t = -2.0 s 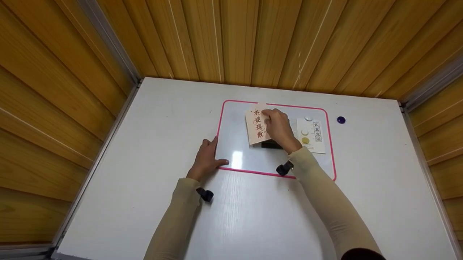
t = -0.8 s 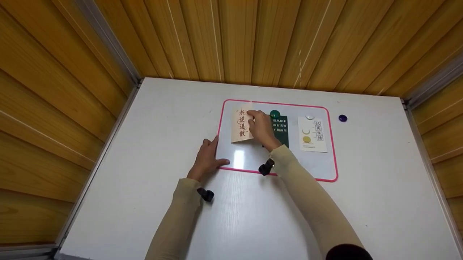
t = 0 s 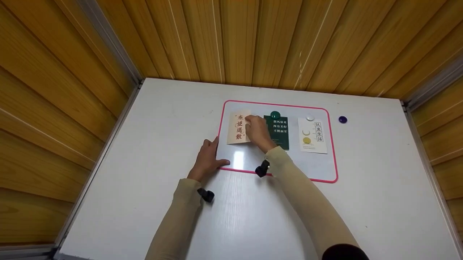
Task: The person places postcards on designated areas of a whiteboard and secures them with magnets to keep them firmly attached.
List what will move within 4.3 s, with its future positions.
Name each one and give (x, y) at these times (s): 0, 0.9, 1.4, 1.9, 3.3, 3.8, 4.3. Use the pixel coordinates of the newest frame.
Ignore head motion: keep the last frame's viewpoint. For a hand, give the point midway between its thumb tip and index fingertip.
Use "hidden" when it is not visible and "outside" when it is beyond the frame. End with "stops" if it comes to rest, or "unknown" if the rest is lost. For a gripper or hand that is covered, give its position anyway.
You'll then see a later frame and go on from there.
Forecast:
right hand: (250, 123) (243, 132) (241, 135) (243, 134) (246, 126) (250, 121) (257, 118)

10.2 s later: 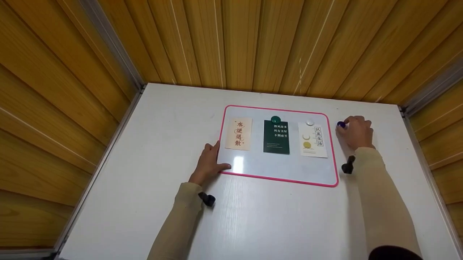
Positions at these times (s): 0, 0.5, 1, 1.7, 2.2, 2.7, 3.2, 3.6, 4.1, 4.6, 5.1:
round blue magnet: (341, 124) (337, 120) (327, 116) (310, 112) (300, 110) (288, 108) (277, 107) (268, 108) (256, 108) (248, 111) (244, 113)
right hand: (345, 127) (340, 123) (330, 120) (314, 116) (304, 114) (292, 112) (281, 111) (272, 111) (260, 112) (252, 114) (247, 117)

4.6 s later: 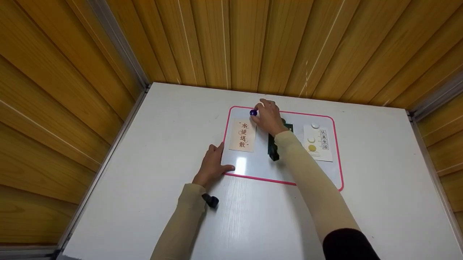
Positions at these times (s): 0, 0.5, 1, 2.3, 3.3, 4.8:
right hand: (257, 116) (252, 119) (250, 120) (251, 120) (254, 118) (286, 131)

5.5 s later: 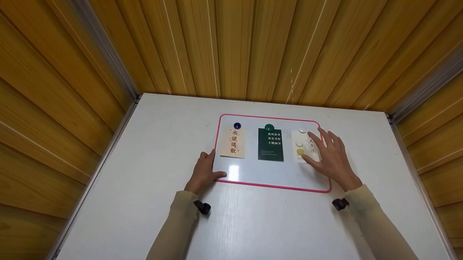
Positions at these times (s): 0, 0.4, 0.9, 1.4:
right hand: (310, 148) (324, 154) (334, 161) (340, 167)

